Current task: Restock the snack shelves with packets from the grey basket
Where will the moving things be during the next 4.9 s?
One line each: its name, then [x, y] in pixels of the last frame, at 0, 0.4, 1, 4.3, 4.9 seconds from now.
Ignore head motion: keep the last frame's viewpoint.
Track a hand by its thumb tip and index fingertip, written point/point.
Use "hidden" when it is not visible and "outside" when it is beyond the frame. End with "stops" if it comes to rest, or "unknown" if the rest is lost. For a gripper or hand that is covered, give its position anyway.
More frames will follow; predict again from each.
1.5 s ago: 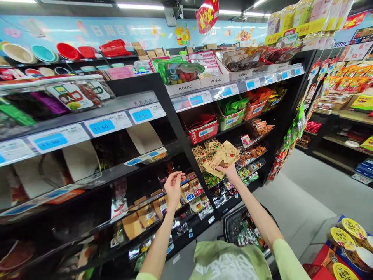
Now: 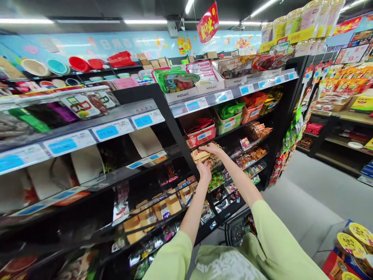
silver and green foil snack packet: hidden hidden hidden [238, 222] [211, 215]
right hand: [197, 149]/[202, 150] [200, 152]/[205, 145] [202, 154]/[205, 150] [244, 224]/[245, 228] [226, 230]/[231, 231]

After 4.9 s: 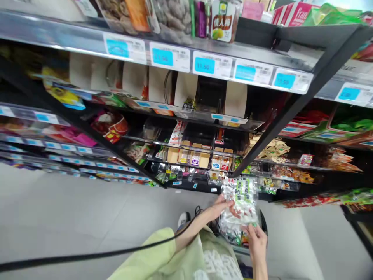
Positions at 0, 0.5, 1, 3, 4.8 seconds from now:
silver and green foil snack packet: [240, 201] [198, 196] [175, 192] [163, 213] [175, 215]
left hand: [232, 202]/[232, 198] [192, 185]/[194, 187] unknown
right hand: [249, 225]/[249, 228] [201, 203]/[202, 203] [188, 195]/[187, 207] [175, 215]/[177, 229] [191, 214]/[190, 228]

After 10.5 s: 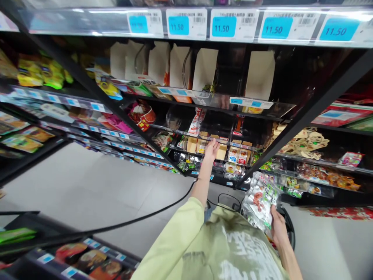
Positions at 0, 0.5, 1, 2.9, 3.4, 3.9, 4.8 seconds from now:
silver and green foil snack packet: [260, 201] [259, 204] [257, 203] [250, 207] [253, 210] [256, 209] [242, 206]
left hand: [215, 138]/[213, 139] [212, 139]/[212, 140] [213, 140]/[212, 142] [247, 204]/[242, 189] [251, 206]/[245, 193] [254, 206]/[246, 193] [232, 210]/[232, 197]
right hand: [270, 206]/[268, 210] [269, 208]/[266, 212] [266, 208]/[264, 212] [258, 210]/[257, 215] [262, 211]/[258, 217] [265, 210]/[261, 215] [252, 211]/[248, 223]

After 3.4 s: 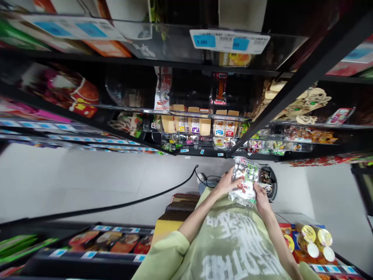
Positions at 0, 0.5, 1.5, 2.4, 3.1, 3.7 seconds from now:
silver and green foil snack packet: [244, 182] [247, 180] [235, 178] [208, 174] [213, 173] [220, 166]
left hand: [242, 180]/[236, 167] [245, 179]/[237, 167] [224, 184]/[223, 171] [208, 169]/[205, 168] [206, 171]/[206, 169] [200, 165]/[199, 161]
right hand: [253, 182]/[249, 186] [255, 181]/[252, 184] [243, 182]/[240, 192] [209, 187]/[207, 182] [212, 175]/[208, 180] [220, 168]/[218, 170]

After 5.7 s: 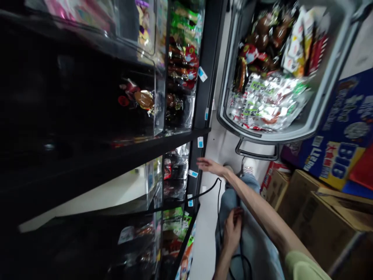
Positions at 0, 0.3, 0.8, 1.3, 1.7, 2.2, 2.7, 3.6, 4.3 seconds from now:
silver and green foil snack packet: [268, 102] [268, 102] [268, 102] [272, 100] [301, 118] [301, 118] [276, 92] [277, 165] [280, 161]
left hand: [243, 216]/[242, 210] [245, 220]/[246, 216] [257, 228]/[257, 222] [273, 238]/[270, 231] outside outside [295, 263]/[292, 250] [252, 164]/[239, 142] [257, 139]/[250, 114]
right hand: [197, 169]/[196, 160] [248, 176]/[239, 170] [275, 115]/[296, 111] [268, 119]/[274, 115] [336, 160]/[338, 150] [280, 123]/[293, 116] [258, 116]/[262, 115] [259, 156]/[254, 152] [260, 145]/[265, 132]

